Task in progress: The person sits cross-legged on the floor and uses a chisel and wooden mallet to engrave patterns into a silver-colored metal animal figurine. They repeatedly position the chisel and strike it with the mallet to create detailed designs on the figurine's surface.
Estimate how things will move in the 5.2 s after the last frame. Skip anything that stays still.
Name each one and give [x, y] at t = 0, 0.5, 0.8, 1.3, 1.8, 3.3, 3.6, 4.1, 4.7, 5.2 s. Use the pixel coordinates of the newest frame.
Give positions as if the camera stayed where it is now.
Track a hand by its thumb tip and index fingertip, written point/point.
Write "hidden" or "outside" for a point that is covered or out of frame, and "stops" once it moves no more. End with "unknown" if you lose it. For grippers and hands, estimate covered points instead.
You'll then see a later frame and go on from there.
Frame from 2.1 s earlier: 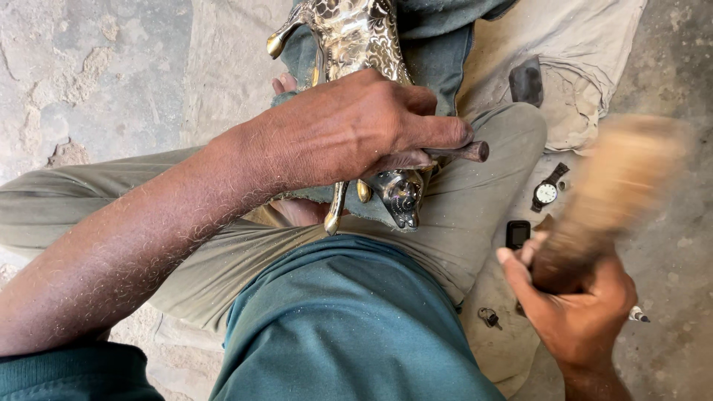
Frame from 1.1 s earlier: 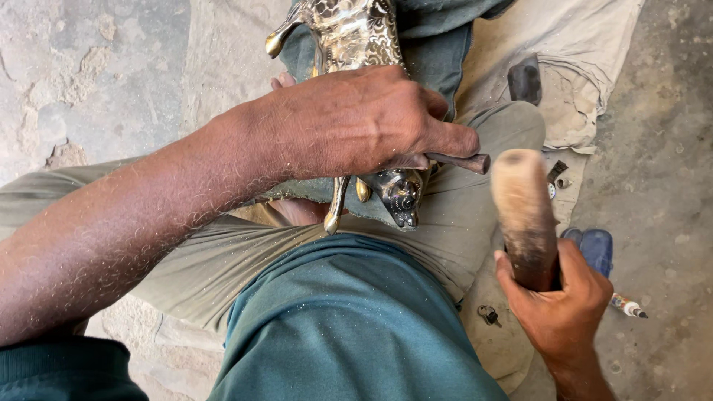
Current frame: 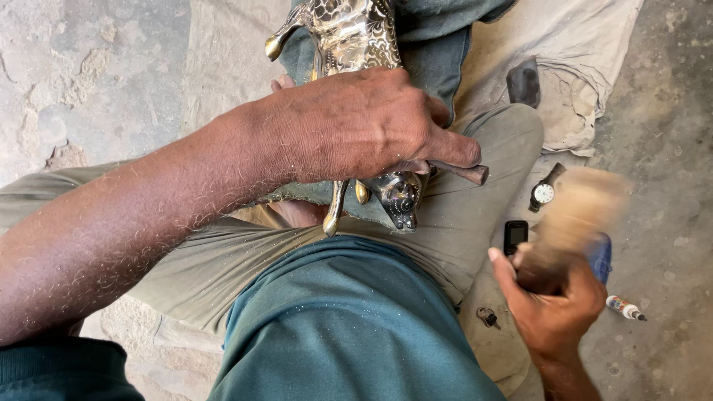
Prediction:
metal chisel: [451, 168] [457, 145] [458, 149] [465, 133] [445, 104] [445, 158] [452, 131] [331, 75] [321, 31] outside
wooden stick mallet: [568, 234] [537, 198] [546, 200] [526, 205] [603, 210] [505, 220] [480, 205] [455, 229] [462, 224] [558, 122]
left hand: [427, 171]/[481, 157] [434, 139]/[481, 120] [444, 149]/[482, 126] [449, 123]/[508, 118] [426, 131]/[454, 93] [435, 125]/[470, 155] [460, 119]/[506, 127] [331, 118]/[323, 87] [314, 318]/[357, 311] [322, 52]/[326, 10]
right hand: [496, 256]/[526, 264] [517, 245]/[541, 241] [528, 241]/[554, 241] [491, 243]/[512, 238] [504, 241]/[536, 221] [481, 237]/[489, 246] [442, 232]/[463, 219] [440, 253]/[467, 215] [441, 238]/[469, 200] [476, 183]/[495, 164]

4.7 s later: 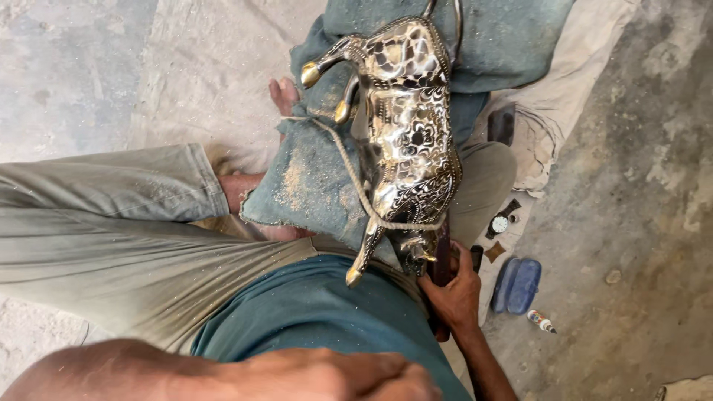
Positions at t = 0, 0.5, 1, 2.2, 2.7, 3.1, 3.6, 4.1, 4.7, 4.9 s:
metal chisel: [405, 133] [401, 94] [447, 93] [474, 111] [478, 114] [477, 117] [478, 120] [479, 102] [470, 86] [471, 85]
wooden stick mallet: [441, 262] [549, 212] [699, 215] [658, 141] outside [676, 131] outside outside [592, 171] outside
left hand: outside/[407, 390] [402, 151]/[410, 110] [441, 130]/[461, 61] [445, 151]/[495, 80] [449, 153]/[499, 87] [450, 159]/[503, 101] [453, 157]/[513, 90] [460, 142]/[500, 77] [459, 129]/[473, 63] [455, 136]/[477, 63]
right hand: [422, 272]/[448, 240] [475, 246]/[491, 230] [615, 223]/[706, 182] [653, 214]/[667, 167] [668, 214]/[697, 199] [661, 210]/[682, 188] [674, 198]/[687, 201] [693, 223]/[709, 224] [626, 241]/[639, 194] [698, 176]/outside

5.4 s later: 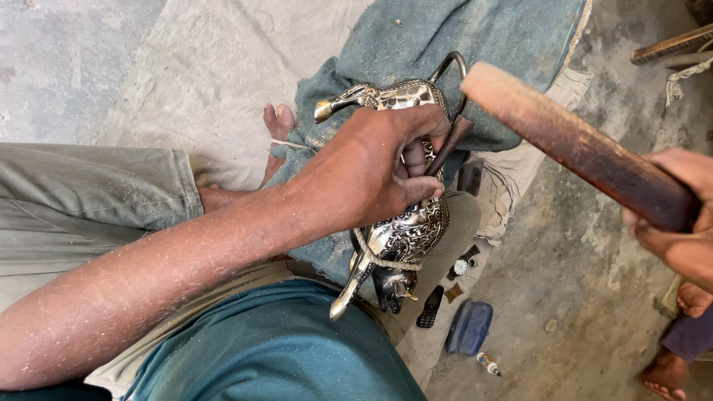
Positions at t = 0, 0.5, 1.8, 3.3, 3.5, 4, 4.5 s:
metal chisel: [443, 151] [460, 153] [466, 251] [461, 250] [465, 251] [462, 251] [458, 255]
wooden stick mallet: [582, 150] [681, 139] [648, 326] [588, 362] outside outside [599, 368]
left hand: [438, 191]/[438, 147] [450, 195]/[462, 138] [431, 267]/[499, 249] [424, 271]/[509, 253] [423, 267]/[507, 250] [422, 269]/[504, 258] [422, 271]/[499, 258]
right hand: [620, 207]/[633, 190] [629, 205]/[640, 188] [548, 354]/[581, 341] outside/[597, 379] [591, 394]/outside [596, 391]/outside [580, 389]/outside

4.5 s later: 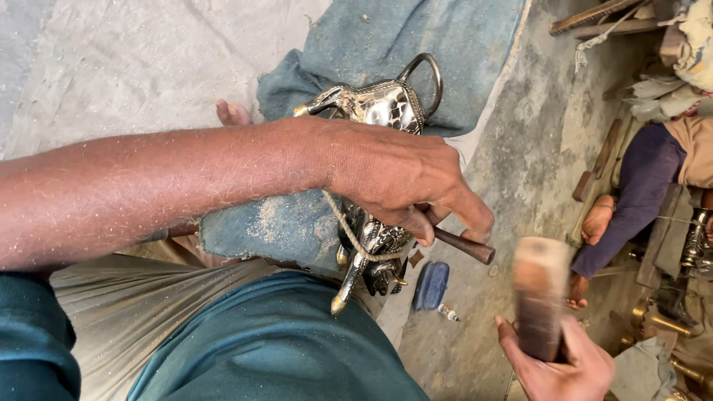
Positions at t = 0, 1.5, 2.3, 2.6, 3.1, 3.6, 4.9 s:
metal chisel: [455, 241] [464, 192] [465, 219] [466, 222] [466, 227] [466, 230] [468, 235]
wooden stick mallet: [540, 301] [582, 289] [564, 251] [520, 253] [537, 261] [531, 265] [594, 332]
left hand: [427, 256]/[485, 240] [448, 221]/[469, 181] [441, 241]/[486, 210] [440, 245]/[489, 217] [432, 242]/[478, 225] [434, 244]/[475, 229] [436, 247]/[497, 236]
right hand: [528, 318]/[538, 331] [507, 291]/[538, 277] [501, 280]/[518, 265] [500, 288]/[518, 272] [503, 294]/[521, 288] [507, 301]/[524, 288] [510, 306]/[537, 308]

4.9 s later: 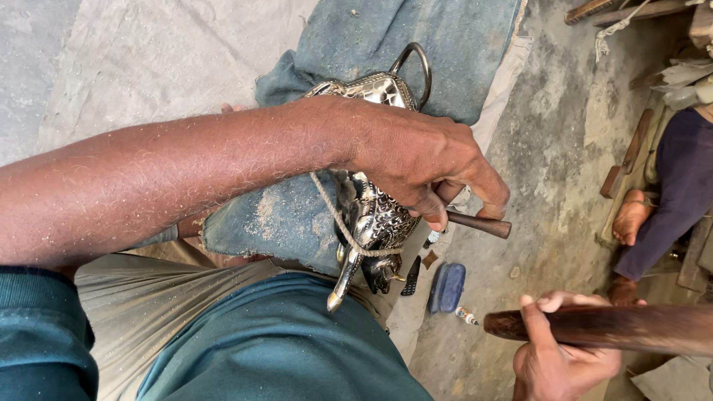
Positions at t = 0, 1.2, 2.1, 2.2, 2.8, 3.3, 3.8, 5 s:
metal chisel: [468, 221] [462, 200] [477, 196] [466, 202] [458, 230] [453, 232] [454, 202] [434, 266]
wooden stick mallet: [618, 327] [552, 247] [528, 251] [519, 241] [551, 253] [567, 278] [475, 225] [469, 271]
left hand: [434, 234]/[499, 221] [441, 223]/[478, 188] [453, 216]/[489, 181] [449, 226]/[473, 201] [441, 248]/[489, 224] [436, 252]/[479, 225] [461, 230]/[491, 193] [414, 275]/[444, 253]
right hand: [523, 301]/[553, 302] [479, 263]/[507, 249] [456, 268]/[478, 257] [454, 268]/[477, 251] [488, 264]/[508, 255] [515, 270]/[533, 263] [485, 262]/[490, 241] [488, 310]/[506, 291]

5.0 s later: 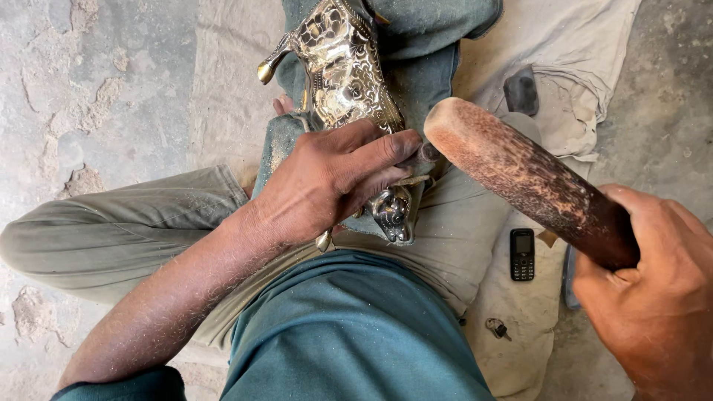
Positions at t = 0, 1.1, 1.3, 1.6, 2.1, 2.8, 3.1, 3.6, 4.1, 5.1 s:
metal chisel: [417, 158] [425, 165] [426, 167] [423, 170] [427, 173] [393, 135] [399, 135] [405, 136] [408, 139] [408, 152]
wooden stick mallet: [533, 184] [635, 182] [657, 200] [521, 201] [556, 199] [594, 130] [534, 151] [577, 125] [617, 122] [471, 139]
left hand: [397, 178]/[420, 134] [397, 184]/[429, 138] [399, 184]/[428, 141] [399, 186]/[432, 145] [390, 184]/[433, 150] [403, 159]/[394, 121] [404, 160]/[400, 114] [406, 167]/[410, 118] [402, 168]/[410, 121] [410, 171]/[421, 135]
right hand: [583, 242]/[606, 201] [565, 233]/[601, 207] [556, 238]/[585, 214] [560, 245]/[590, 217] [564, 248]/[588, 221] [582, 217]/[619, 185] [619, 210]/[636, 171] [613, 215]/[633, 169] [576, 198]/[612, 161] [551, 198]/[573, 156]

